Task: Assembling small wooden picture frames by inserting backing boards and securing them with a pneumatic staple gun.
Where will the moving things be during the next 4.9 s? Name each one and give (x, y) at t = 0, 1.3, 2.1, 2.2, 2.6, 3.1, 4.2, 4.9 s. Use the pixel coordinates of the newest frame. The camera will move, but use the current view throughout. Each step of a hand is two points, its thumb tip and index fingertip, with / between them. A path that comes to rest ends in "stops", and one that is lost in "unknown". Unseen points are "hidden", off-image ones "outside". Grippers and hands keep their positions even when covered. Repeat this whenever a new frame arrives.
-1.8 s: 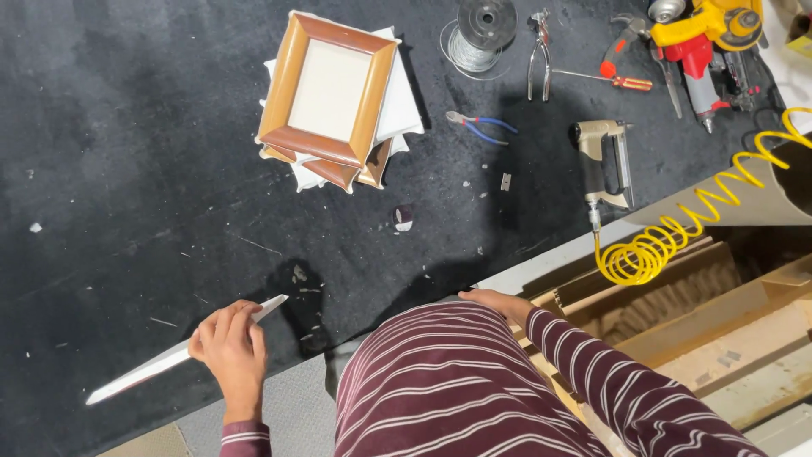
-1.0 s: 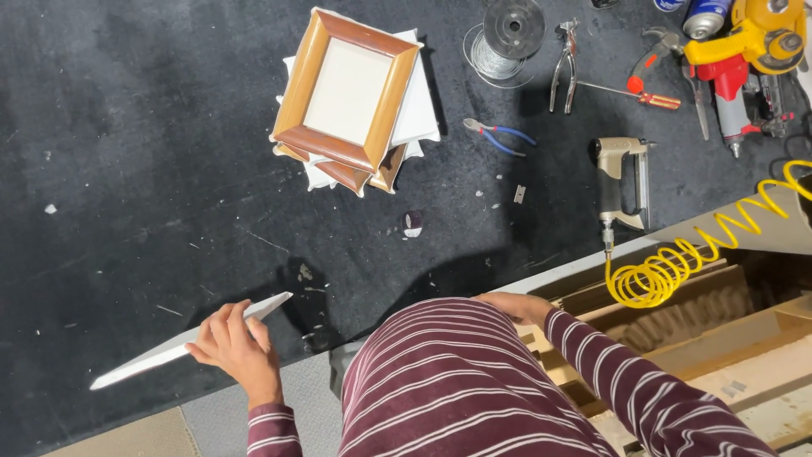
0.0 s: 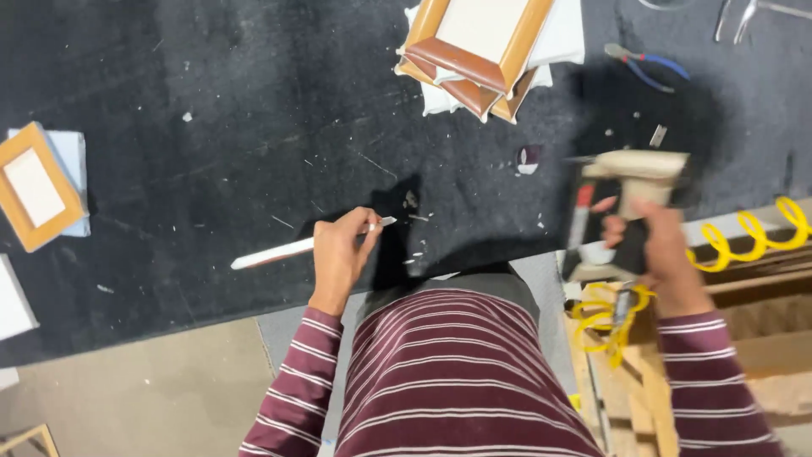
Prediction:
wooden frame with white backing: (308, 245) (302, 246) (344, 215) (338, 216) (317, 229) (312, 225) (316, 237) (319, 238)
pneumatic staple gun: (624, 209) (422, 267) (511, 216) (515, 213) (486, 222) (474, 231) (505, 217) (452, 252)
left hand: (381, 229)/(374, 230) (378, 236)/(371, 232) (307, 236)/(315, 213) (301, 241)/(305, 215) (283, 254)/(285, 234) (346, 223)/(359, 207) (376, 211)/(385, 217) (381, 221)/(385, 213)
right hand: (635, 202)/(603, 204) (437, 243)/(422, 265) (483, 221)/(512, 207) (487, 214)/(520, 199) (460, 212)/(484, 193) (376, 203)/(379, 205) (448, 210)/(469, 192) (451, 227)/(449, 261)

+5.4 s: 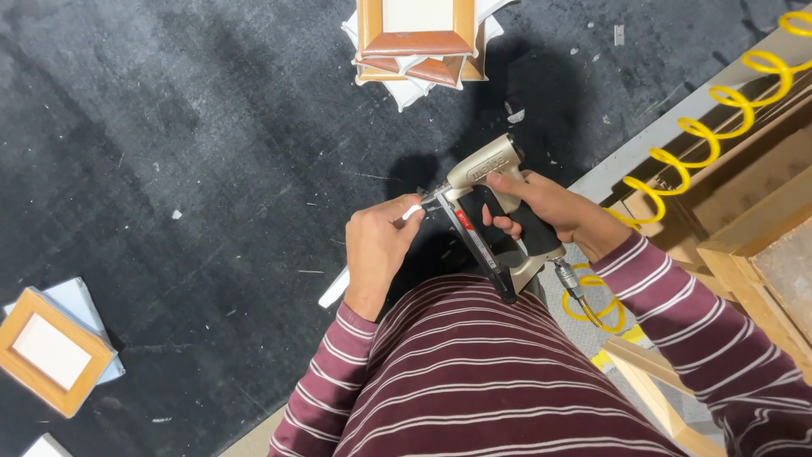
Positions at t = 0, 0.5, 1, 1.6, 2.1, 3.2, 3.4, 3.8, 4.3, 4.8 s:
wooden frame with white backing: (368, 254) (369, 254) (370, 255) (388, 212) (371, 242) (370, 256) stops
pneumatic staple gun: (495, 213) (492, 215) (489, 211) (533, 138) (526, 149) stops
left hand: (423, 207)/(415, 202) (423, 206)/(416, 200) (425, 217)/(418, 190) (343, 261)/(333, 241) (333, 286)/(331, 269) (428, 204)/(433, 200) (430, 201)/(439, 204) (431, 206)/(428, 200) (431, 205)/(432, 202) (435, 206)/(441, 201)
right hand: (485, 174)/(490, 221) (481, 174)/(485, 222) (473, 177)/(477, 219) (508, 156)/(526, 126) (423, 190)/(430, 190) (435, 226)/(431, 226) (412, 251)/(412, 251) (435, 209)/(432, 199) (438, 204)/(437, 204) (431, 202)/(433, 204)

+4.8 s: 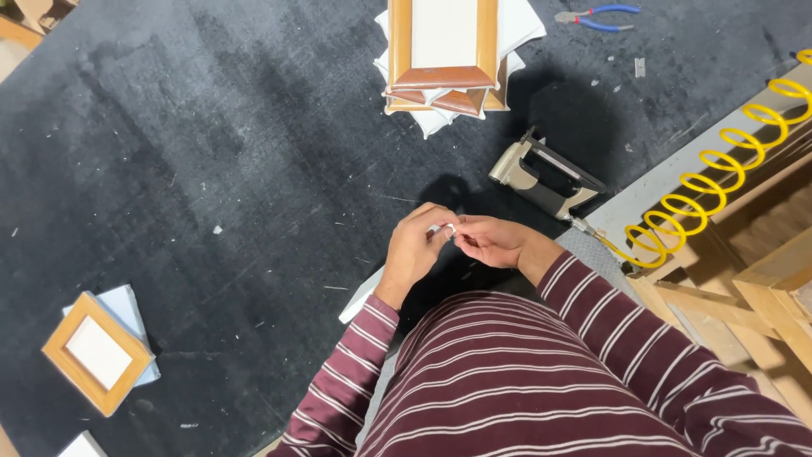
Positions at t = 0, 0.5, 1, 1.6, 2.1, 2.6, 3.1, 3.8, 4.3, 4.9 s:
wooden frame with white backing: (391, 273) (414, 255) (393, 272) (394, 266) (391, 265) (390, 266) (390, 265) (390, 265) (393, 264) (413, 256)
pneumatic staple gun: (546, 176) (546, 176) (548, 173) (544, 199) (519, 221) (517, 222) (513, 223) (514, 226) (527, 199) (557, 156)
left hand: (453, 229)/(459, 225) (453, 230)/(461, 220) (458, 219)/(452, 225) (452, 220)/(452, 209) (449, 218)/(446, 212) (456, 221)/(450, 214) (457, 218)/(451, 215) (458, 220)/(452, 216) (445, 234)/(441, 217) (381, 289)/(375, 268)
right hand: (450, 225)/(452, 227) (451, 228)/(451, 226) (517, 200)/(532, 166) (531, 185)/(538, 213) (503, 196)/(510, 232) (500, 196)/(506, 233) (500, 195)/(504, 232) (504, 195)/(505, 235) (511, 189)/(516, 209) (533, 178)/(548, 145)

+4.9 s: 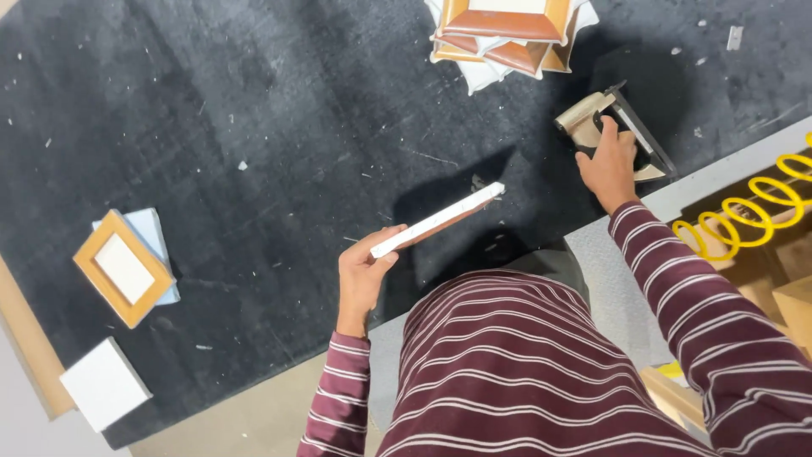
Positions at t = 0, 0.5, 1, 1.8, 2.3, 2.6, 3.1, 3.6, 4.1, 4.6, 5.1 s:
wooden frame with white backing: (438, 221) (438, 224) (421, 237) (422, 247) (421, 248) (419, 246) (419, 245) stops
pneumatic staple gun: (613, 133) (616, 141) (616, 141) (616, 141) (614, 138) (600, 186) (586, 216) (584, 215) (581, 217) (573, 220) (580, 213)
left hand: (400, 251)/(397, 228) (411, 250)/(422, 225) (483, 207)/(483, 194) (493, 213)/(493, 210) (488, 203)/(485, 202) (483, 205)/(479, 195) (482, 206)/(481, 201) (486, 207)/(484, 201) (487, 206)/(485, 200) (491, 206)/(486, 200) (495, 220)/(489, 185)
right hand: (579, 155)/(605, 119) (476, 200)/(483, 197) (483, 202)/(479, 205) (485, 209)/(481, 210) (580, 171)/(604, 131) (596, 180)/(599, 210) (576, 208)/(581, 244) (572, 205)/(573, 232) (572, 207)/(561, 225) (571, 203)/(578, 238) (568, 208)/(574, 228)

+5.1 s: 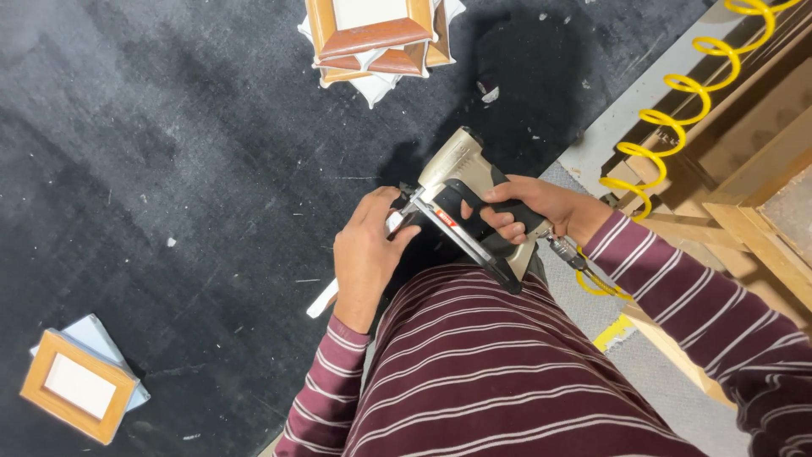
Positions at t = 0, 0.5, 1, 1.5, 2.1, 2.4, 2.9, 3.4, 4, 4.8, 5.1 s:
wooden frame with white backing: (353, 269) (379, 236) (354, 249) (356, 248) (357, 252) (274, 314) (136, 405) (104, 374) (118, 357) (125, 349) (127, 349)
pneumatic staple gun: (476, 206) (529, 111) (524, 96) (532, 95) stops
light wooden frame with white center: (80, 386) (80, 386) (80, 386) (80, 386) (80, 386) (80, 386) (80, 386) (80, 386) (92, 390) (130, 355) (131, 352)
pale blue canvas-covered frame: (95, 343) (95, 343) (95, 343) (95, 343) (95, 343) (95, 343) (95, 343) (95, 343) (44, 356) hidden hidden
left hand: (417, 227)/(399, 196) (323, 283)/(324, 263) (298, 294)/(298, 284) (272, 304)/(296, 281) (288, 325)/(292, 300) (221, 405)/(239, 360) outside outside/(71, 450) (3, 419)/(19, 404) (58, 412)/(63, 404) (77, 408)/(91, 401)
right hand: (479, 195)/(490, 213) (506, 134)/(519, 110) (498, 125)/(517, 89) (383, 223)/(366, 202) (369, 215)/(380, 220) (239, 415)/(248, 380) (80, 443)/(66, 413) (48, 369)/(42, 353) (62, 342)/(55, 335) (93, 347)/(92, 322) (80, 397)/(91, 369)

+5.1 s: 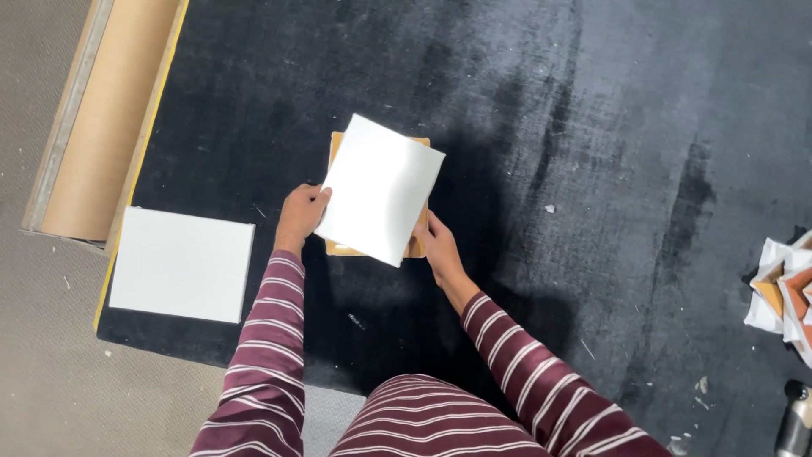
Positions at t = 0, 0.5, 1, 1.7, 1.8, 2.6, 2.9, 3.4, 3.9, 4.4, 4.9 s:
wooden frame with white backing: (381, 190) (390, 220) (411, 226) (444, 235) stops
pneumatic staple gun: (796, 419) (796, 419) (796, 419) (796, 419) (796, 419) (796, 419) (796, 419) (796, 419) (796, 419) (806, 415) outside
orange-brown wooden frame with white backing: outside outside outside outside outside (741, 441) (733, 440) (763, 454) outside outside outside
light wooden frame with white center: (378, 196) (389, 225) (402, 231) (421, 241) stops
left hand: (330, 191)/(327, 192) (378, 261)/(373, 263) unknown
right hand: (414, 221)/(421, 203) (452, 240)/(457, 221) (712, 407)/(733, 398) outside outside outside outside (806, 426)/(805, 423) (779, 417)/(777, 410) outside outside

